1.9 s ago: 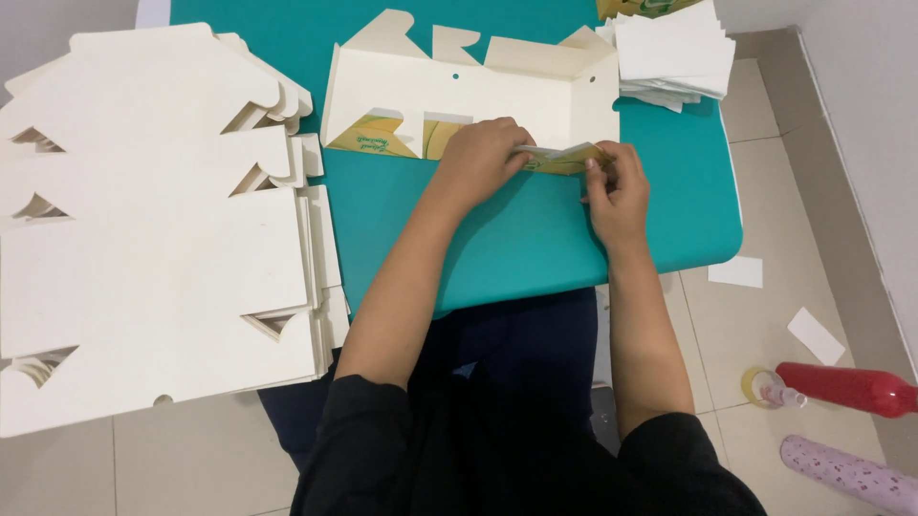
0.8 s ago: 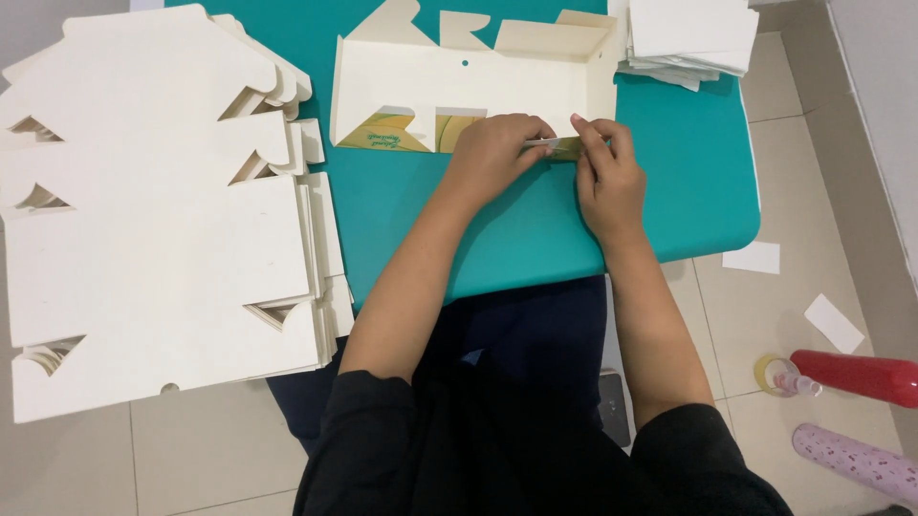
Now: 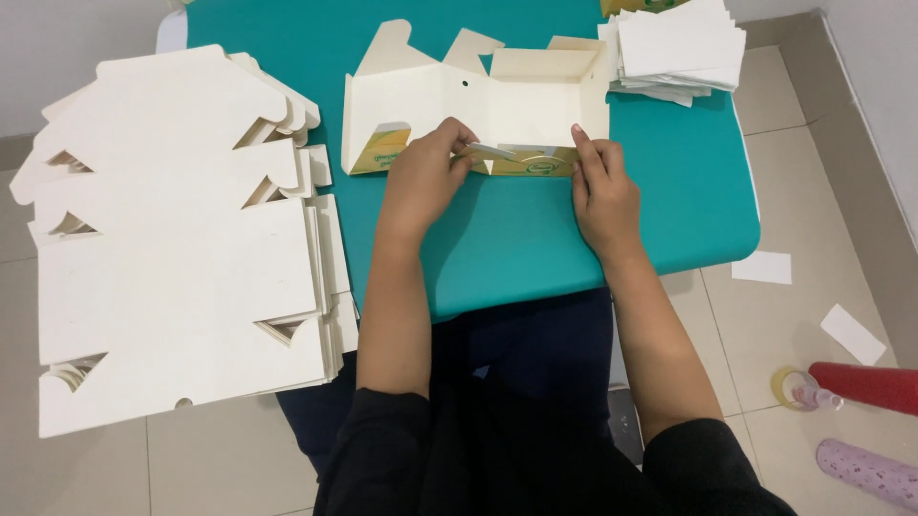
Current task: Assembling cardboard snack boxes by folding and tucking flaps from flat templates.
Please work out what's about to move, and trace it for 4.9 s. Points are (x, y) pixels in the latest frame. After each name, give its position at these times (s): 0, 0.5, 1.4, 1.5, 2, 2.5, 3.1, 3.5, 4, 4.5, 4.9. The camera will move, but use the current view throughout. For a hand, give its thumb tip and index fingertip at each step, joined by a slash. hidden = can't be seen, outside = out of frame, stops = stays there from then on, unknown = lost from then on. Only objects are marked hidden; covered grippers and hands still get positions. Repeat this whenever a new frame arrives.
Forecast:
yellow and white cardboard snack box: (480, 103) (487, 91) (498, 84) (499, 87) (528, 146) (548, 126) (536, 108) (520, 86) (513, 84) (539, 92) (531, 80)
left hand: (468, 161)/(468, 146) (513, 140)/(513, 137) (544, 146)/(535, 146) (513, 135)/(511, 128) (438, 130)/(442, 143) (334, 88)/(374, 75) (481, 186)/(477, 173) (467, 164)/(464, 154) (465, 161)/(467, 152) (484, 165)/(478, 156) (484, 152)/(477, 145)
right hand: (582, 161)/(571, 125) (578, 162)/(563, 133) (572, 162)/(558, 132) (611, 159)/(616, 125) (577, 170)/(593, 143) (569, 179)/(565, 163) (727, 139)/(712, 130) (651, 101)/(669, 52) (520, 161)/(513, 130) (516, 159)/(513, 146) (523, 143)/(520, 135)

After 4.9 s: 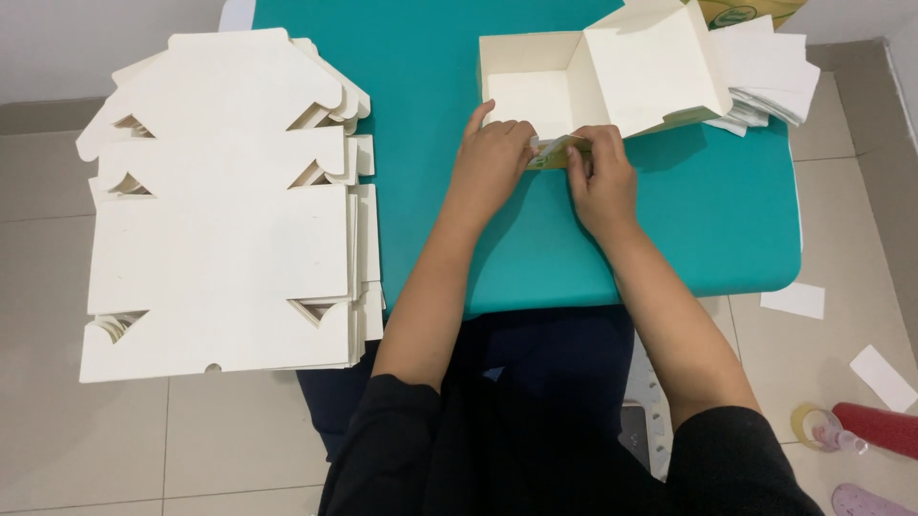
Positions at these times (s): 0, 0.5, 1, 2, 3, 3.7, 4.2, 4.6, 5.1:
yellow and white cardboard snack box: (591, 83) (589, 79) (588, 72) (592, 80) (586, 82) (577, 87) (541, 121) (519, 97) (529, 90)
white folded napkin: (766, 60) (766, 60) (766, 60) (766, 60) (766, 60) (766, 60) (766, 60) (766, 60) (734, 22)
left hand: (533, 151)/(528, 143) (527, 138)/(526, 134) (521, 143)/(526, 133) (521, 145)/(525, 138) (522, 135)/(520, 127) (529, 97)/(525, 73) (488, 106)/(493, 88) (459, 95)/(466, 102) (469, 88)/(479, 87)
right hand: (576, 145)/(574, 137) (566, 147)/(571, 129) (565, 145)/(566, 123) (560, 147)/(550, 122) (557, 149)/(551, 130) (564, 153)/(560, 141) (603, 149)/(590, 148) (692, 91)/(716, 50) (670, 78)/(697, 43)

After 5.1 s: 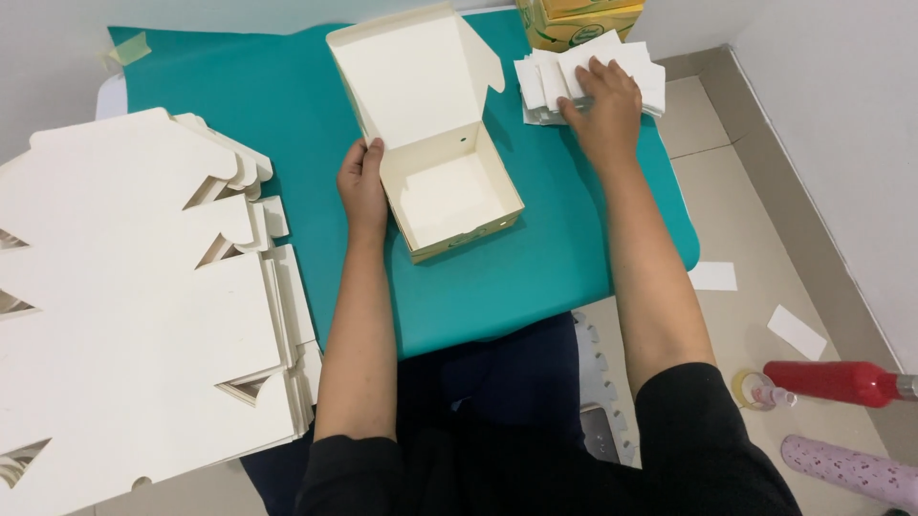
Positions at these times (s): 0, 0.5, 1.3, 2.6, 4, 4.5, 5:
yellow and white cardboard snack box: (430, 140) (440, 151) (443, 157) (438, 147) (435, 151) (429, 146) (432, 135)
white folded napkin: (597, 60) (498, 70) (398, 218) (398, 218) hidden hidden hidden
left hand: (374, 146)/(384, 142) (384, 147)/(395, 146) (343, 140)/(349, 111) (379, 137)/(361, 102) (371, 159)/(353, 108) (394, 160)/(368, 131) (411, 160)/(375, 127)
right hand: (563, 105)/(579, 71) (537, 80)/(543, 97) (552, 73)/(521, 66) (496, 131)/(501, 89) (491, 152)/(489, 100) (499, 163)/(480, 108) (478, 149)/(479, 113)

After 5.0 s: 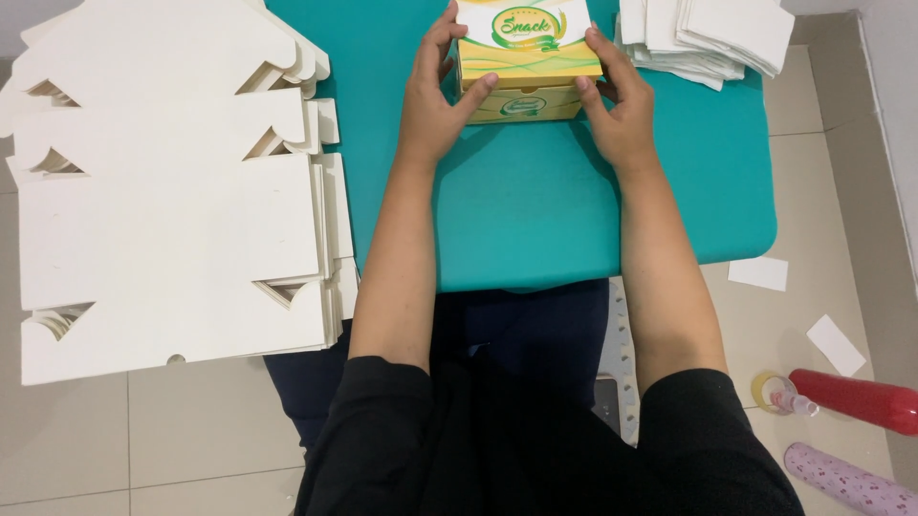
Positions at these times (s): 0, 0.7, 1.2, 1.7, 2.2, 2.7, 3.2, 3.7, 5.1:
yellow and white cardboard snack box: (525, 54) (522, 56) (549, 7) outside outside hidden hidden hidden hidden
yellow and white cardboard box template: (166, 169) (166, 169) (166, 169) (166, 169) (166, 169) (166, 169) (166, 169) (80, 216) (504, 149)
left hand: (497, 79)/(466, 33) (473, 86)/(449, 18) (486, 23)/(472, 11) outside outside (496, 130)/(505, 58) (149, 377)/(67, 287) (138, 368)/(87, 289) (467, 251)/(452, 214)
right hand: (574, 80)/(588, 35) (581, 78)/(589, 32) (599, 69)/(621, 24) outside outside (634, 29)/outside (258, 340)/(215, 291) (254, 311)/(247, 295) (588, 239)/(607, 243)

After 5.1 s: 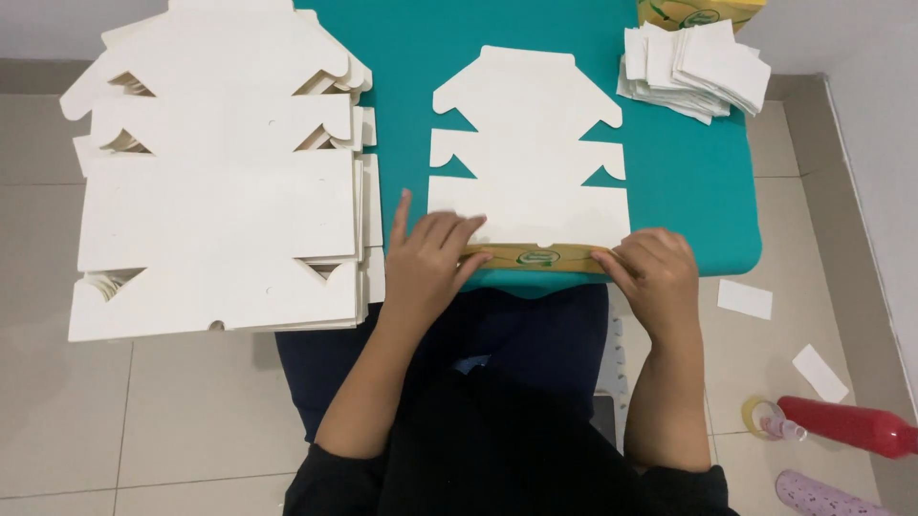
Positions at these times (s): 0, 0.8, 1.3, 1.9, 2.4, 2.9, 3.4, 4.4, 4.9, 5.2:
yellow and white cardboard box template: (528, 165) (529, 140) (529, 140) (525, 174) (533, 175) (534, 173) (532, 170) (535, 169) (531, 172) (542, 176)
left hand: (489, 252)/(479, 217) (520, 288)/(523, 221) (524, 288)/(523, 220) (523, 328)/(520, 265) (531, 291)/(538, 243) (527, 293)/(529, 229) (530, 295)/(528, 230) (492, 271)/(479, 233) (496, 259)/(472, 224) (490, 242)/(434, 187)
right hand: (594, 249)/(611, 254) (519, 246)/(524, 218) (539, 243)/(548, 216) (536, 280)/(526, 259) (567, 174)/(554, 162) (532, 224)/(524, 207) (552, 247)/(548, 236) (492, 241)/(486, 226) (617, 236)/(619, 223) (598, 240)/(646, 208)

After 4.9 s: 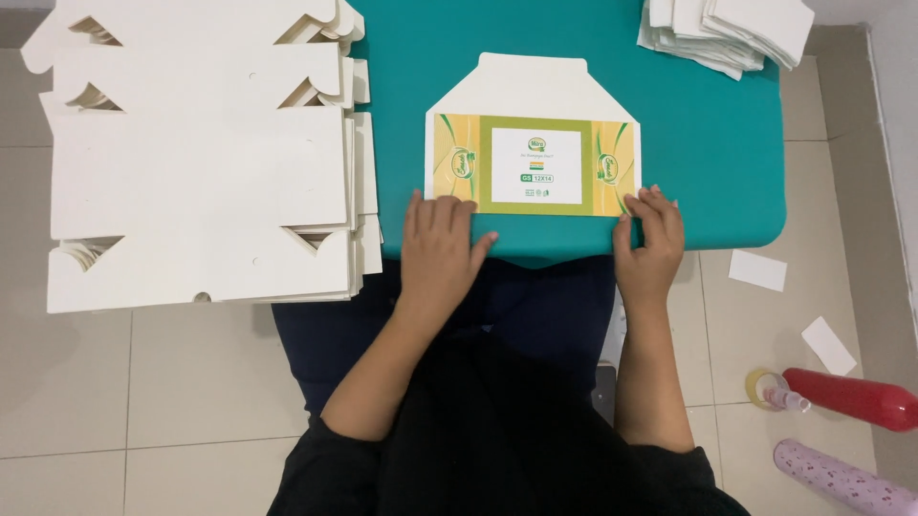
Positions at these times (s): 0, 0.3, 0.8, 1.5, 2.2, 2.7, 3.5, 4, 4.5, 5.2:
yellow and white cardboard box template: (534, 143) (545, 147) (626, 181) (557, 130) (557, 130) (555, 130) (550, 128) (553, 134) (632, 161) (589, 165)
left hand: (495, 239)/(469, 200) (488, 219)/(427, 161) (497, 244)/(488, 216) (548, 286)/(543, 221) (542, 264)/(545, 208) (549, 264)/(544, 214) (489, 274)/(472, 219) (480, 282)/(474, 226) (458, 254)/(436, 210) (459, 225)/(452, 212)
right hand: (625, 213)/(627, 199) (604, 218)/(658, 183) (715, 256)/(752, 218) (547, 237)/(560, 207) (564, 228)/(555, 207) (616, 219)/(610, 203) (668, 195)/(672, 177) (672, 139)/(680, 109) (611, 266)/(604, 264) (467, 276)/(481, 220)

